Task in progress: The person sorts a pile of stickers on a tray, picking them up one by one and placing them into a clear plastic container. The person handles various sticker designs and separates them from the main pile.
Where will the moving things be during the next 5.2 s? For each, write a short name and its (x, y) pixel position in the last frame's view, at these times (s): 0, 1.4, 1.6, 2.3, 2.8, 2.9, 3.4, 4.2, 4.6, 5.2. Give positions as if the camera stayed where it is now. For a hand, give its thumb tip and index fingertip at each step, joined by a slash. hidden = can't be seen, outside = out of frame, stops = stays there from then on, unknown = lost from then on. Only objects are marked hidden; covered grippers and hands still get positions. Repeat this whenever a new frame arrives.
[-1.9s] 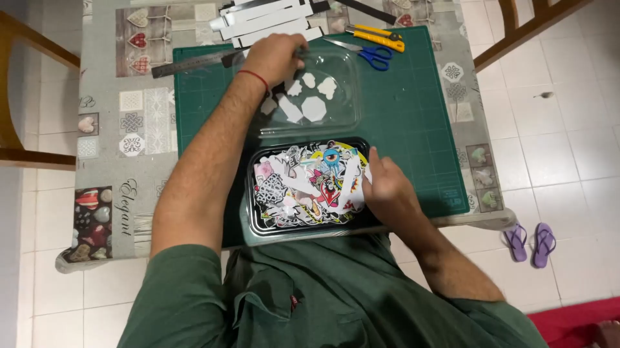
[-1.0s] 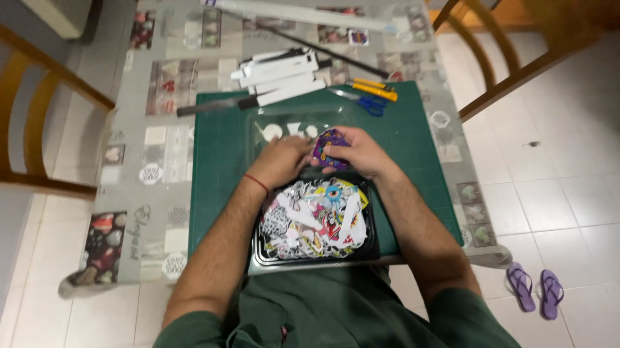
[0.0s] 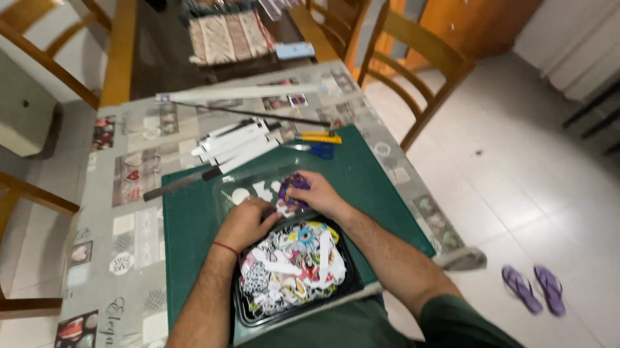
left hand: (280, 217)/(274, 212) (253, 197)/(245, 181) (261, 193)/(256, 182) (259, 193)/(255, 183) (273, 199)/(271, 188) (283, 210)/(275, 191) (263, 194)/(256, 180) (280, 209)/(274, 191) (262, 193)/(255, 179) (283, 206)/(274, 192)
right hand: (284, 193)/(282, 183) (288, 186)/(286, 174) (285, 192)/(285, 180) (292, 191)/(283, 178) (283, 199)/(283, 184) (281, 202)/(281, 188) (296, 188)/(287, 179) (279, 204)/(278, 188) (288, 192)/(281, 183) (283, 204)/(278, 186)

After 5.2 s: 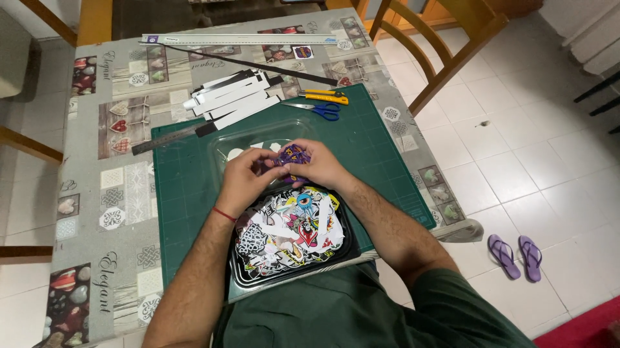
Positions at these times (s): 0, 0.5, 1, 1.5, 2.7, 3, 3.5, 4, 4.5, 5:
left hand: (286, 171)/(277, 156) (284, 175)/(278, 151) (264, 161)/(254, 143) (283, 177)/(277, 156) (278, 170)/(276, 151) (262, 158)/(256, 141) (283, 172)/(272, 150) (273, 166)/(266, 146) (265, 164)/(248, 139) (275, 170)/(270, 148)
right hand: (286, 169)/(281, 149) (282, 170)/(277, 152) (293, 162)/(284, 144) (281, 167)/(280, 150) (281, 163)/(281, 147) (298, 154)/(287, 140) (286, 163)/(282, 140) (286, 171)/(276, 149) (291, 163)/(285, 143) (284, 166)/(280, 153)

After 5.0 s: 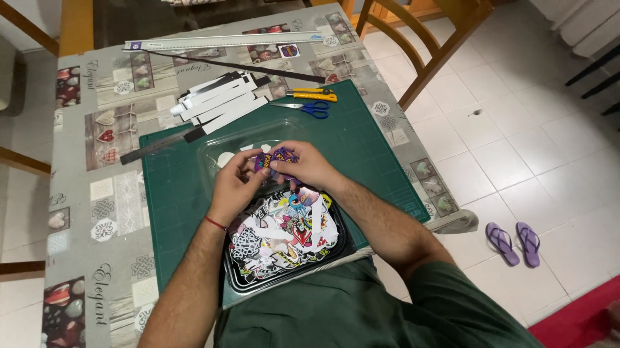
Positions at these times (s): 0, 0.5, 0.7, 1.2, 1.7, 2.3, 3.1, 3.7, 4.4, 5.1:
left hand: (265, 172)/(259, 150) (257, 170)/(242, 146) (258, 164)/(251, 149) (268, 175)/(264, 154) (257, 165)/(239, 144) (257, 165)/(254, 149) (257, 164)/(243, 143) (256, 161)/(256, 158) (267, 170)/(259, 156) (256, 161)/(255, 162)
right hand: (274, 167)/(270, 154) (281, 161)/(272, 146) (276, 166)/(269, 151) (271, 164)/(269, 154) (280, 164)/(273, 152) (276, 166)/(271, 155) (277, 162)/(273, 151) (276, 165)/(272, 159) (277, 169)/(269, 146) (289, 167)/(271, 146)

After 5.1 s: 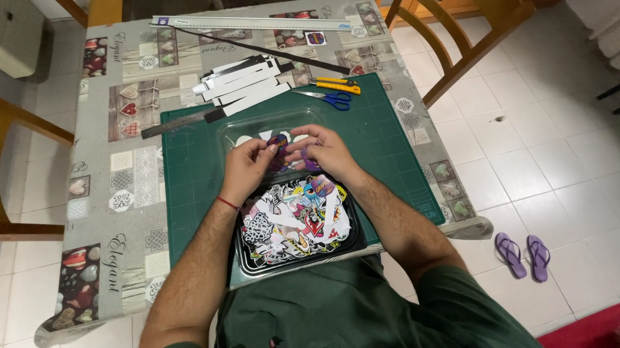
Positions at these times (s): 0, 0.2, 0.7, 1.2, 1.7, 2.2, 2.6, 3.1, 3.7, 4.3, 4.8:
stack of purple stickers: (307, 156) (304, 152) (296, 152) (311, 150) (296, 153) (308, 156) (300, 153) (304, 155) (302, 157) (291, 151) (300, 144)
left hand: (275, 147)/(274, 148) (275, 150)/(253, 123) (286, 155)/(285, 152) (266, 150)/(264, 151) (293, 165)/(285, 153) (273, 151)/(264, 136) (289, 159)/(284, 149) (278, 150)/(277, 152) (299, 167)/(293, 161) (285, 155)/(284, 159) (274, 153)/(272, 155)
right hand: (307, 156)/(291, 134) (302, 154)/(292, 128) (289, 161)/(286, 141) (309, 154)/(295, 127) (294, 158)/(291, 136) (310, 153)/(294, 129) (297, 152)/(290, 124) (297, 142)/(292, 121) (300, 135)/(291, 119) (294, 155)/(289, 140) (301, 145)/(300, 133)

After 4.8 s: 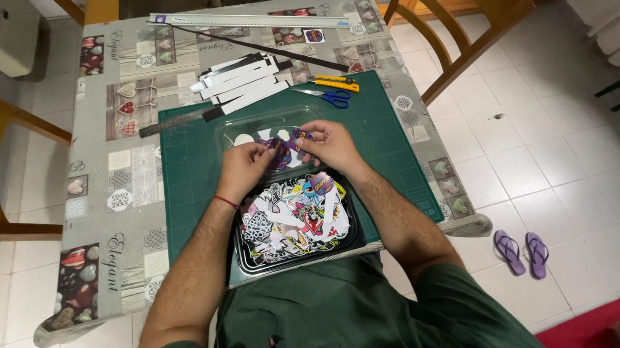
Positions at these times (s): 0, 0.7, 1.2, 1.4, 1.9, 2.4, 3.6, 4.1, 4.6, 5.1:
stack of purple stickers: (298, 142) (284, 148) (279, 153) (277, 153) (274, 155) (271, 157) (287, 151) (348, 117) (345, 129) (347, 131)
left hand: (273, 152)/(270, 153) (281, 151)/(277, 157) (269, 148)/(260, 145) (262, 152)/(260, 144) (273, 157)/(268, 141) (271, 169)/(271, 141) (285, 165)/(278, 130) (286, 171)/(287, 152) (299, 187)/(300, 176) (303, 199)/(298, 186)
right hand: (299, 143)/(299, 131) (294, 149)/(292, 138) (301, 139)/(298, 131) (295, 146)/(290, 139) (278, 171)/(277, 164) (280, 168)/(277, 171) (293, 157)/(287, 140) (352, 121)/(351, 100) (347, 124)/(349, 107) (320, 190)/(323, 166)

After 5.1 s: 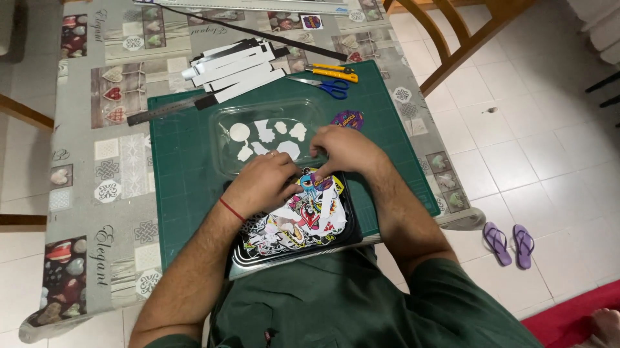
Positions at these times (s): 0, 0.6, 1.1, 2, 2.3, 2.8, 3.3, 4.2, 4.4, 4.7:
single purple sticker: (322, 179) (323, 181) (322, 182) (325, 181) (340, 125) (351, 125) stops
left hand: (300, 191)/(295, 177) (302, 188)/(297, 177) (302, 189)/(297, 177) (302, 190)/(295, 179) (300, 197)/(297, 183) (293, 223)/(297, 180) (304, 209)/(298, 187) (295, 195)/(291, 191) (290, 201)/(290, 188) (282, 200)/(282, 176)
right hand: (317, 181)/(320, 158) (322, 176)/(319, 164) (326, 183)/(321, 175) (329, 182)/(333, 172) (349, 133)/(348, 127) (348, 121)/(356, 108) (315, 165)/(311, 155) (301, 196)/(307, 185) (300, 194)/(306, 187) (310, 194)/(303, 180)

